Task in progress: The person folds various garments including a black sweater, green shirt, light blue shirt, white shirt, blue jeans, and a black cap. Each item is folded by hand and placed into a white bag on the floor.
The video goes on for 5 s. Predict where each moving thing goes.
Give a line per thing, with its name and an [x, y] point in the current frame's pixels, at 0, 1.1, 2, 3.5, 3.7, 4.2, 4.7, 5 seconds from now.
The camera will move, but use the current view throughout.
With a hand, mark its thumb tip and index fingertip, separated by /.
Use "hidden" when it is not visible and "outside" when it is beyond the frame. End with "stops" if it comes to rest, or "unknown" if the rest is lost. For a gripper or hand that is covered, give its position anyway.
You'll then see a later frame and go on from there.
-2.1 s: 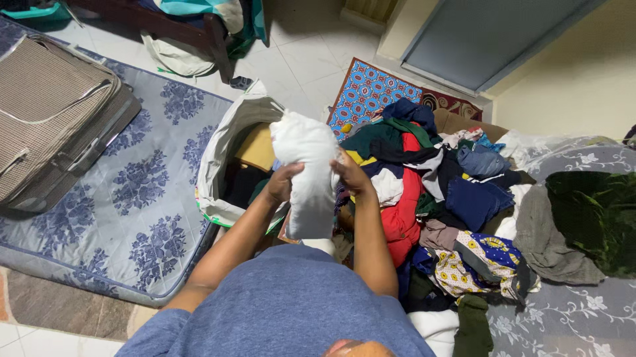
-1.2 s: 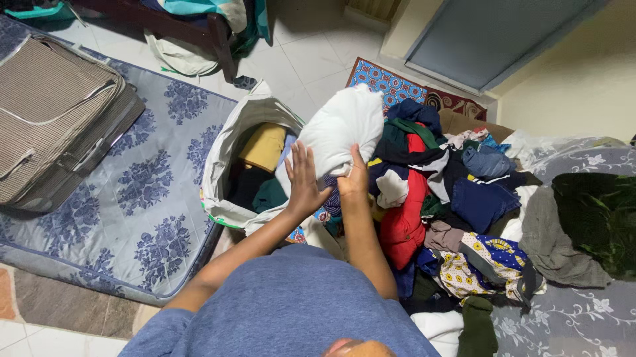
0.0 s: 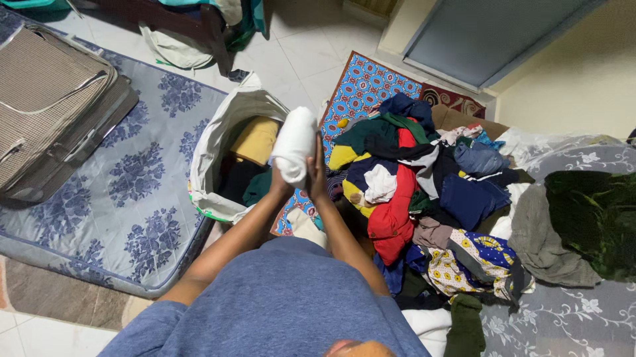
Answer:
white shirt: [295, 146] [319, 171] [259, 161] [276, 130] stops
blue jeans: [472, 201] [472, 201] [472, 201] [472, 201] [472, 201] [472, 201] [472, 201] [454, 184]
large white bag: [241, 159] [241, 159] [251, 140] [247, 152] [246, 146] [248, 151] stops
left hand: [296, 156]/[289, 142] [300, 166]/[307, 164] [206, 158]/[193, 152] [201, 169]/[188, 159] [204, 158]/[202, 157] [228, 172]/[237, 180] [321, 284]/[330, 300] [343, 225]/[375, 226]
right hand: [316, 158]/[320, 136] [334, 173]/[331, 167] [259, 161]/[265, 164] [259, 135]/[267, 129] [269, 141]/[275, 135] [335, 179]/[338, 178] [413, 183]/[417, 180] [463, 184]/[481, 192]

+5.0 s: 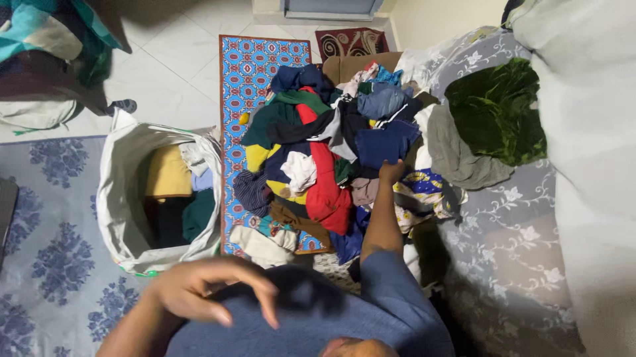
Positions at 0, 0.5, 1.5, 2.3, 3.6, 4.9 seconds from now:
blue jeans: [386, 144] [369, 158] [247, 168] [228, 150] [178, 62] [148, 90]
left hand: [225, 319]/[266, 294] [173, 220]/[178, 208] [213, 164]/[206, 152] [175, 164]/[181, 160] outside [70, 96]/[104, 87]
right hand: [387, 149]/[405, 149] [380, 139]/[396, 127] [262, 173]/[260, 162] [256, 159]/[246, 142] outside [130, 94]/[130, 64]

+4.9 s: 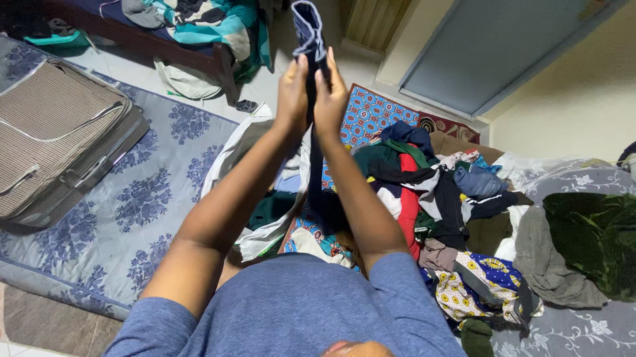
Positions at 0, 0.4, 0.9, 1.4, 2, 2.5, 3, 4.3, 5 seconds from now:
blue jeans: [313, 79] [312, 99] [322, 117] [315, 137] [283, 146] [308, 146] [326, 145] [291, 151] [332, 161]
left hand: [300, 56]/[316, 60] [306, 63]/[312, 51] [306, 57]/[315, 45] [280, 111]/[288, 114] [271, 109]/[296, 108] [292, 96]/[302, 106] [323, 109]/[317, 105] [278, 140]/[299, 130] [349, 164]/[341, 139]
right hand: [321, 73]/[331, 54] [325, 87]/[341, 61] [348, 114]/[347, 95] [335, 136]/[328, 129] [290, 165]/[295, 149] [307, 189]/[329, 154] [353, 161]/[348, 155] [294, 182]/[275, 187] [341, 160]/[333, 153]

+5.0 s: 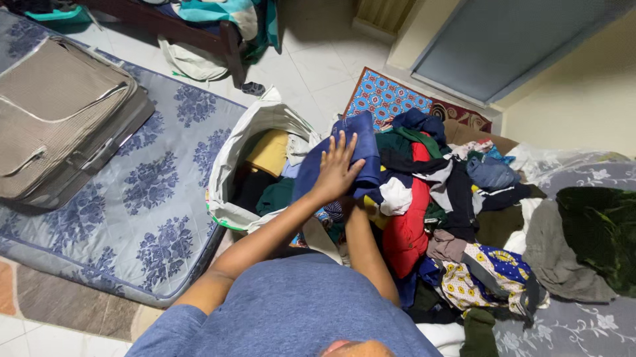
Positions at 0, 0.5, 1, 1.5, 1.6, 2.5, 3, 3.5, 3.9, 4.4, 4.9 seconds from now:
blue jeans: [343, 159] [337, 168] [321, 170] [319, 170] [319, 169] [335, 145] [314, 157] [315, 154] [347, 162] [365, 175] [366, 171]
left hand: [360, 162]/[352, 136] [338, 142]/[328, 131] [308, 133]/[304, 136] [311, 135]/[309, 135] [309, 133]/[308, 133] [296, 129]/[287, 117] [305, 170]/[313, 161] [296, 158]/[315, 149] [339, 165]/[337, 150] [341, 168]/[333, 162] [329, 157]/[316, 145]
right hand: [351, 157]/[343, 149] [358, 158]/[343, 152] [358, 173]/[361, 162] [351, 173]/[354, 167] [354, 171]/[358, 168] [356, 164]/[353, 155] [330, 173]/[323, 167] [351, 163]/[373, 146] [366, 166]/[357, 152] [389, 173]/[374, 165] [378, 167]/[360, 158]

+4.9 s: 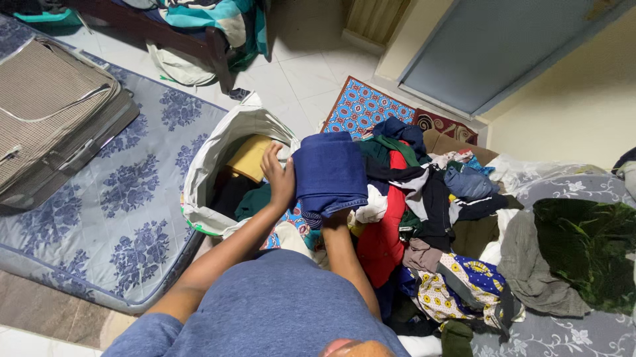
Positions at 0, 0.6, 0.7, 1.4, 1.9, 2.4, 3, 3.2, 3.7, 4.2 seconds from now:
blue jeans: [330, 174] [293, 169] [295, 172] [302, 192] [257, 191] [231, 181] [215, 158] [215, 156] hidden hidden
left hand: [292, 157]/[279, 145] [259, 159]/[286, 150] [258, 162]/[292, 156] [293, 190]/[290, 183] [229, 184]/[225, 183] [188, 191]/[175, 185] [185, 188]/[182, 185] [186, 192]/[186, 188] [185, 192]/[178, 185] [185, 176]/[185, 176]
right hand: [341, 169]/[325, 160] [335, 169]/[326, 163] [334, 169]/[329, 161] [317, 187]/[320, 182] [267, 198]/[273, 194] [235, 184]/[241, 182] [214, 157]/[226, 155] [217, 152]/[236, 151] [213, 136]/[219, 131] [276, 152]/[280, 149]

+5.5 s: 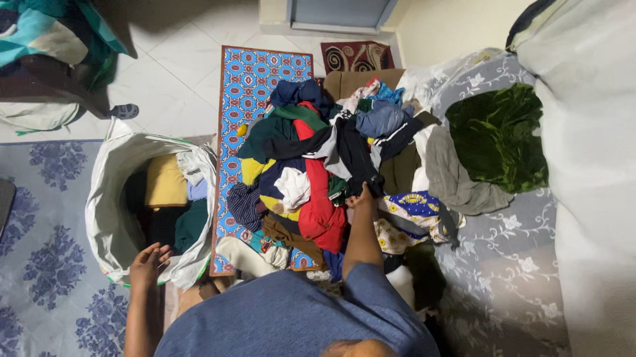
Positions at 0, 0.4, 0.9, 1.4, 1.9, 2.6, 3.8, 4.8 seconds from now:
black garment with grey panels: [353, 154] [349, 148] [377, 119] [242, 231] [228, 219] [215, 217] [216, 211] [207, 211]
left hand: [158, 242]/[160, 236] [163, 239]/[165, 231] [167, 215]/[166, 205] [252, 215]/[249, 184] [190, 229]/[181, 221] [155, 191]/[158, 194] [184, 217]/[185, 196] [168, 222]/[196, 217]
right hand: [360, 177]/[362, 176] [375, 164]/[381, 166] [380, 130]/[390, 114] [251, 205]/[250, 174] [246, 208]/[244, 199] [220, 173]/[219, 176] [205, 205]/[210, 187] [207, 171]/[200, 169]

